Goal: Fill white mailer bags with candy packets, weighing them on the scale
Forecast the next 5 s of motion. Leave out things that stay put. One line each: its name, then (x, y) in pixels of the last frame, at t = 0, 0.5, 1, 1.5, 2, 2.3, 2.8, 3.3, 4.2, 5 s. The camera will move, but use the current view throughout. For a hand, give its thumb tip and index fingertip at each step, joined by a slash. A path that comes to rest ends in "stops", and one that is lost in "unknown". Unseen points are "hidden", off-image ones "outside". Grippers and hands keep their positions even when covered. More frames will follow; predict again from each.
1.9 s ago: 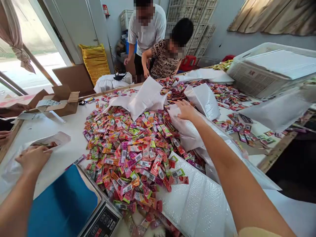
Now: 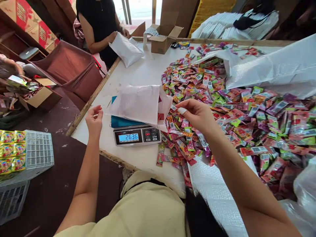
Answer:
bunch of red candy packets: hidden hidden hidden hidden (179, 112) (212, 115) (210, 119) (198, 117) hidden hidden
left hand: (102, 111)/(101, 106) (105, 115)/(104, 111) (112, 115)/(111, 111) (112, 117)/(113, 114) (111, 118)/(112, 115) (113, 117)/(114, 115) (115, 117)/(116, 114) (112, 118)/(113, 116) (119, 115)/(121, 113) (116, 119)/(118, 117)
right hand: (177, 110)/(175, 108) (169, 109)/(163, 107) (146, 114)/(140, 105) (159, 111)/(154, 105) (184, 117)/(186, 110) (209, 120)/(214, 113) (201, 120)/(210, 111) (210, 124)/(213, 120) (162, 109)/(155, 106) (211, 126)/(210, 123)

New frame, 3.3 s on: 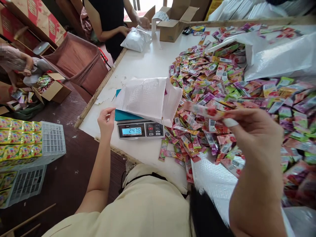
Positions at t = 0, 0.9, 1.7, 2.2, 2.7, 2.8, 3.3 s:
purple candy packet: hidden hidden (204, 113) (215, 122) hidden hidden hidden
left hand: (115, 111)/(116, 109) (121, 108)/(123, 106) (118, 112)/(120, 110) (120, 110)/(122, 108) (116, 112)/(118, 110) stops
right hand: (218, 119)/(223, 114) (166, 102)/(159, 99) (220, 121)/(219, 118) (228, 129)/(227, 124) unknown

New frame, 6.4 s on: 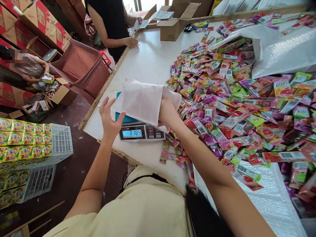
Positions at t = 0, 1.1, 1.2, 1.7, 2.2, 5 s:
bunch of pink and red candy packets: hidden (215, 113) (212, 110) (195, 112) (183, 114) hidden
left hand: (126, 114)/(115, 99) (127, 114)/(124, 107) (127, 114)/(125, 108) (127, 116)/(126, 112) (126, 116)/(127, 112) (202, 94)/(222, 75)
right hand: (153, 107)/(149, 106) (220, 116)/(233, 99) (214, 112)/(225, 96) (152, 108)/(147, 103) (189, 107)/(187, 104) unknown

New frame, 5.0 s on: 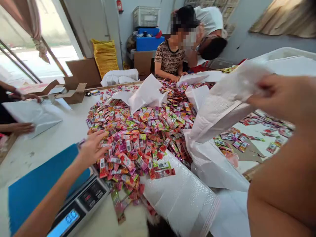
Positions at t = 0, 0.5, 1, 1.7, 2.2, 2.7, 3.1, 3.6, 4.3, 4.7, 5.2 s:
white bubble mailer: (227, 100) (135, 143) (53, 181) (54, 186) stops
bunch of green and purple candy packets: hidden hidden hidden hidden hidden hidden hidden hidden (85, 173) (123, 164) (131, 163)

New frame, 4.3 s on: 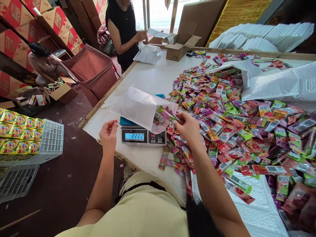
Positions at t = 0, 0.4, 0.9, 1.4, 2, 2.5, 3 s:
bunch of green and purple candy packets: (169, 115) (204, 135) (212, 140) hidden hidden hidden hidden
dark red candy packet: hidden (158, 118) (158, 118) (160, 117) (210, 141) (209, 153) hidden
left hand: (116, 123)/(116, 121) (119, 122)/(119, 121) (124, 122)/(123, 120) (128, 123)/(125, 119) (122, 123)/(120, 120) (129, 122)/(123, 116) (157, 130)/(136, 114)
right hand: (173, 121)/(173, 118) (206, 147)/(210, 142) (214, 147)/(217, 141) (167, 122)/(165, 117) (214, 148)/(216, 144) (212, 160)/(213, 157) (178, 123)/(175, 114)

